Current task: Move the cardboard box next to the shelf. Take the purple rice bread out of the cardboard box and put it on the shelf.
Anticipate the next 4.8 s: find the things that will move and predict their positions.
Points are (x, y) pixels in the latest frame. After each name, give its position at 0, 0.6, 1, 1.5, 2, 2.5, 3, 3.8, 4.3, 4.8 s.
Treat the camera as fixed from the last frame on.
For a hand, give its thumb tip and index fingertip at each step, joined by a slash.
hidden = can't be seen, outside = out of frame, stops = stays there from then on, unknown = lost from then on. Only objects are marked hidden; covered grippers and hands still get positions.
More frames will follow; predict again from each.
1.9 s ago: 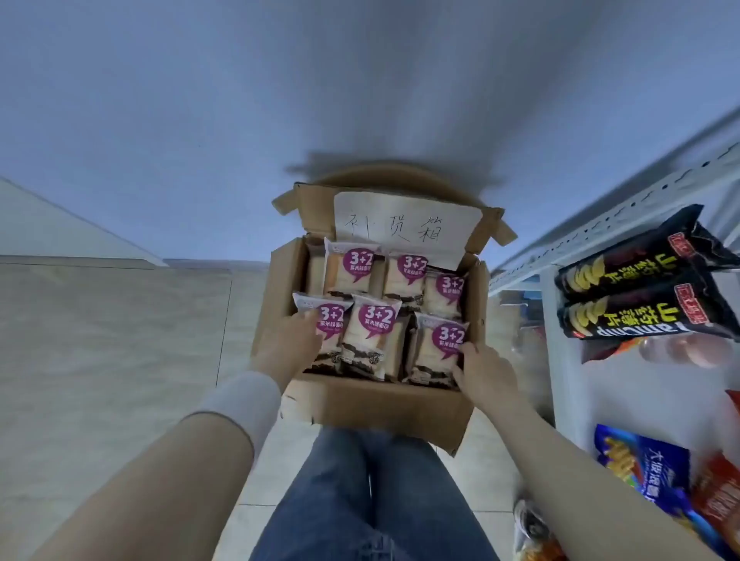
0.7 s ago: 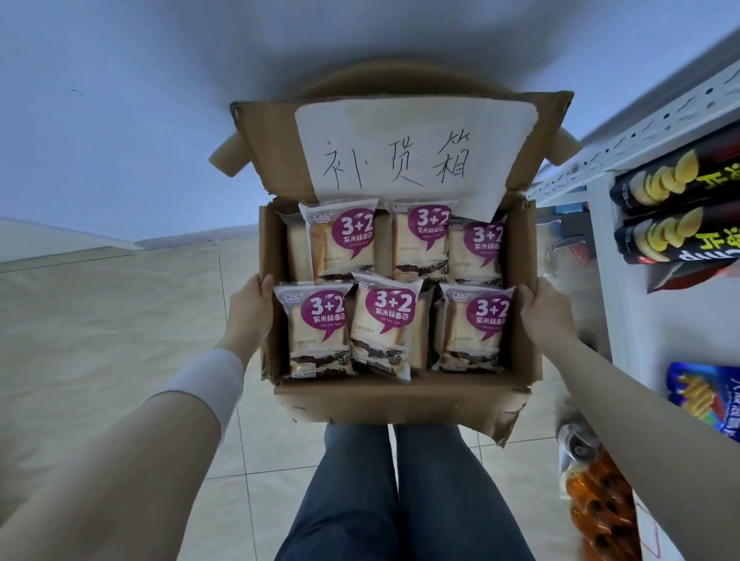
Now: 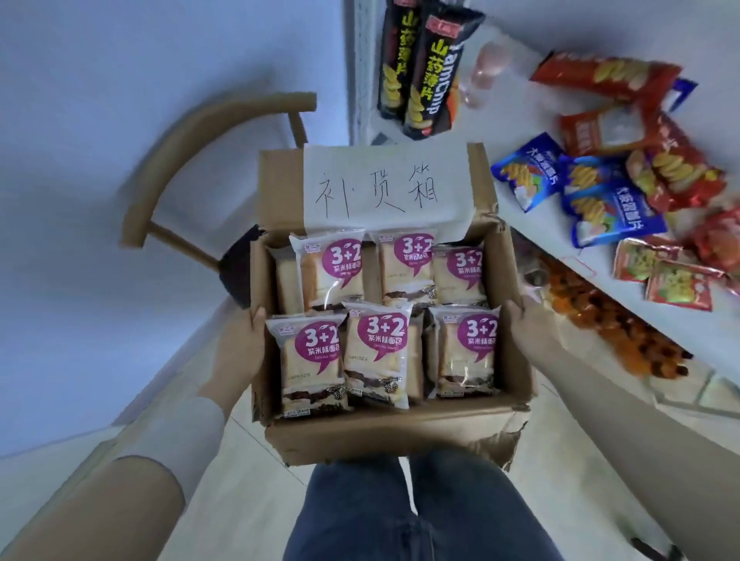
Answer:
cardboard box with handwritten label: (390, 312) (719, 507) outside outside outside outside outside stops
purple rice bread packet: (310, 363) (624, 463) outside outside outside outside outside outside outside outside
purple rice bread packet: (378, 353) (681, 518) outside outside outside outside outside outside outside outside
purple rice bread packet: (331, 270) (728, 417) outside outside outside outside outside outside hidden hidden
purple rice bread packet: (465, 350) outside outside outside outside outside outside outside hidden hidden
purple rice bread packet: (407, 267) outside outside outside outside outside outside stops
purple rice bread packet: (459, 275) outside outside outside outside outside outside stops
left hand: (261, 306)/(264, 316) (633, 373)/(594, 364) outside outside outside outside outside outside outside outside
right hand: (512, 298)/(515, 303) outside outside outside outside outside outside outside outside outside

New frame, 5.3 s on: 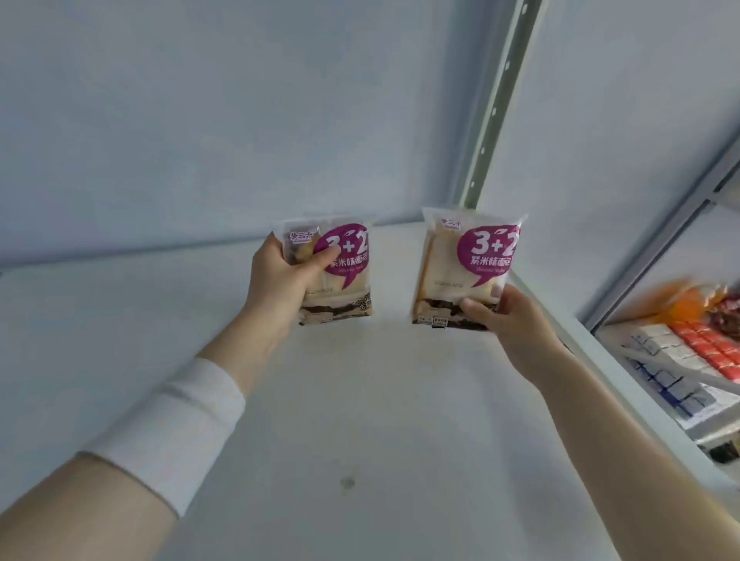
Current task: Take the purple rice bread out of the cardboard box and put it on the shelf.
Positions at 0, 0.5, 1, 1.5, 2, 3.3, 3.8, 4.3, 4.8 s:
purple rice bread packet: (332, 270) (340, 197) (349, 193) (348, 182) stops
purple rice bread packet: (465, 270) (414, 199) (411, 195) stops
left hand: (337, 250)/(310, 247) (345, 190)/(328, 176) (351, 183)/(322, 182) (354, 259)/(330, 223) outside/(617, 559) outside outside outside outside
right hand: (459, 304)/(457, 292) (412, 227)/(415, 216) (407, 222)/(419, 217) (426, 266)/(454, 230) outside outside outside outside outside

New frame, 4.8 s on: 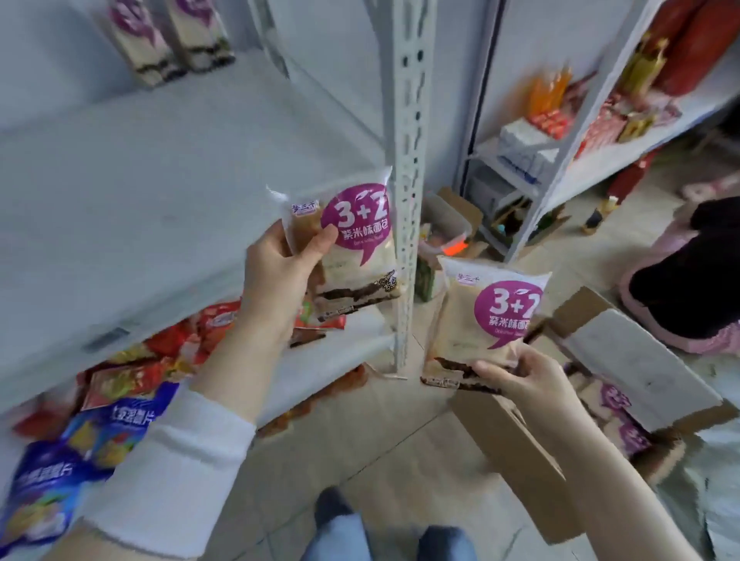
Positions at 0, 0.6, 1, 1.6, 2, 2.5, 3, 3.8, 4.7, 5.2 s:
purple rice bread packet: (343, 246) (118, 102) (147, 41) (148, 44) (139, 28) stops
purple rice bread packet: (483, 326) (194, 90) (219, 33) (214, 34) outside stops
purple rice bread packet: (604, 397) (604, 397) (604, 397) (604, 397) (604, 397) (604, 397) (604, 397) (603, 405) (590, 366) (356, 223)
purple rice bread packet: (628, 437) (628, 437) (628, 437) (628, 437) (628, 437) (628, 437) (628, 437) (625, 442) (650, 443) (506, 292)
left hand: (335, 223)/(330, 220) (109, 85)/(106, 82) (143, 37)/(129, 33) (144, 38)/(116, 41) (172, 112)/(140, 78) (301, 241)/(301, 208) (583, 439)/(582, 409) (610, 399)/(587, 380) (602, 345)/(584, 337) (343, 169)/(331, 176)
right hand: (471, 369)/(475, 362) (217, 127)/(247, 136) (235, 67)/(237, 61) (228, 64)/(242, 49) (237, 104)/(253, 64) (368, 247)/(390, 214) (735, 551)/(737, 530) (604, 445)/(629, 470) (638, 450)/(653, 455) (499, 325)/(505, 312)

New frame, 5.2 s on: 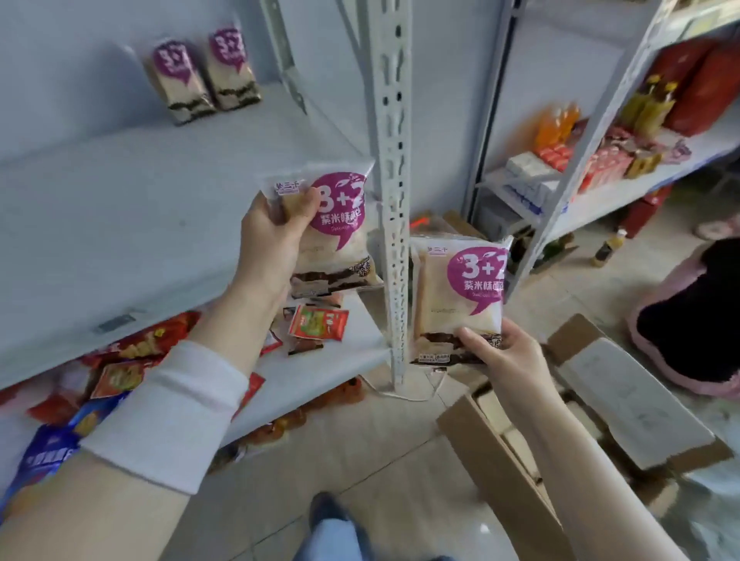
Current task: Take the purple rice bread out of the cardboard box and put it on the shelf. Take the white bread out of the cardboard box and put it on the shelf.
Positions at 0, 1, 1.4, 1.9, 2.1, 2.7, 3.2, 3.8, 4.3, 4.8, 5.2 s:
purple rice bread packet: (327, 231) (185, 83) (188, 87) stops
purple rice bread packet: (459, 301) (244, 78) stops
white bread in clear wrapper: (575, 428) (575, 428) (575, 428) (575, 428) (575, 428) (575, 428) (575, 428) (576, 439) (573, 434) (464, 384) (202, 226)
white bread in clear wrapper: (537, 453) (537, 453) (537, 453) (537, 453) (537, 453) (537, 453) (537, 453) (537, 454) (591, 498) (548, 481) (273, 305)
left hand: (317, 185)/(307, 191) (181, 67)/(165, 73) (183, 75)/(161, 78) (200, 131)/(177, 102) (239, 190)/(236, 155) (533, 453)/(549, 424) (572, 441)/(576, 422) (584, 435)/(569, 407) (592, 428)/(575, 410) (473, 371)/(460, 362) (135, 207)/(123, 213)
right hand: (455, 331)/(461, 320) (245, 96)/(253, 88) (247, 98)/(263, 84) (249, 145)/(268, 113) (278, 200)/(298, 167) (605, 539)/(630, 512) (563, 502)/(587, 504) (535, 452)/(538, 461) (582, 504)/(590, 509) (547, 505)/(543, 500) (260, 319)/(299, 313)

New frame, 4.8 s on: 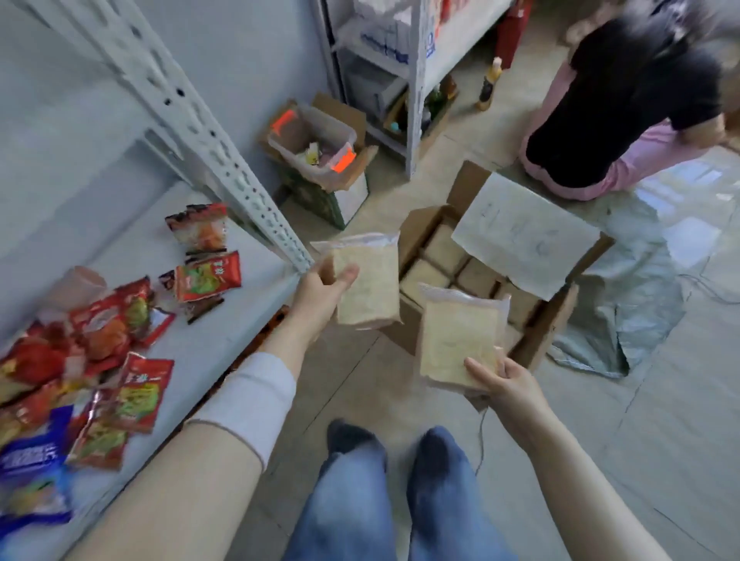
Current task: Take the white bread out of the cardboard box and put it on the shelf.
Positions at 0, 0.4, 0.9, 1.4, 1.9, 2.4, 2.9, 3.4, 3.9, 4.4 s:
white bread in clear wrapper: (365, 280) outside outside outside outside outside stops
white bread in clear wrapper: (460, 340) outside outside outside outside outside stops
left hand: (357, 264)/(346, 259) outside outside outside outside outside (74, 166)/(69, 121) (441, 254)/(434, 238) (448, 250)/(435, 233) (459, 246)/(448, 232)
right hand: (464, 363)/(462, 358) outside/(40, 287) outside outside outside outside (192, 187)/(219, 139) (511, 288)/(519, 280) (428, 299)/(441, 305) (422, 287)/(435, 295)

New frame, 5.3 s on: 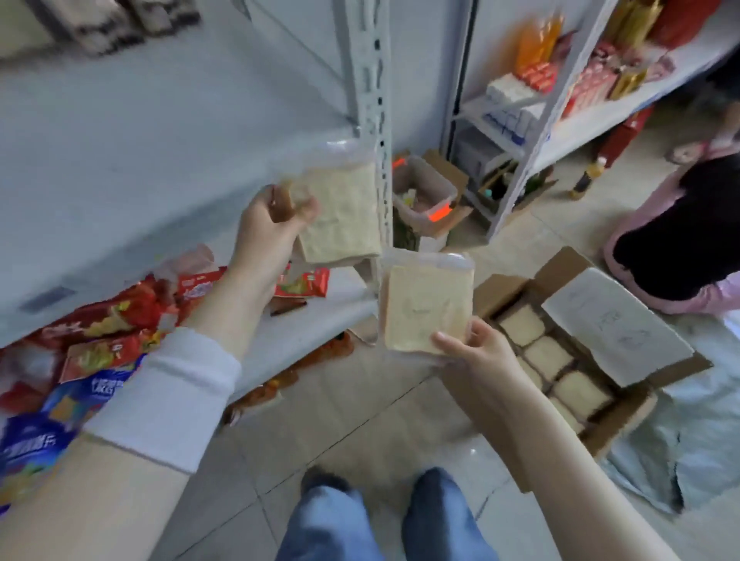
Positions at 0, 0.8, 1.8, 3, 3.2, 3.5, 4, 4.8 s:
white bread in clear wrapper: (336, 211) outside outside hidden hidden hidden hidden hidden
white bread in clear wrapper: (427, 305) (1, 32) outside hidden hidden hidden hidden hidden
white bread in clear wrapper: (580, 394) (580, 394) (580, 394) (580, 394) (580, 394) (580, 394) (585, 400) (576, 275)
white bread in clear wrapper: (564, 416) (564, 416) (564, 416) (564, 416) (564, 416) (564, 416) (553, 413) (586, 384)
left hand: (316, 198)/(303, 190) outside outside (583, 355)/(580, 338) (562, 371)/(554, 354) (563, 375)/(559, 357) (593, 393)/(584, 380) (571, 251)/(554, 244)
right hand: (432, 337)/(436, 321) (34, 57)/(52, 43) (14, 73)/(12, 19) (637, 422)/(647, 412) (586, 424)/(610, 423) (547, 420)/(575, 447) (541, 416)/(560, 438) (582, 405)/(590, 395)

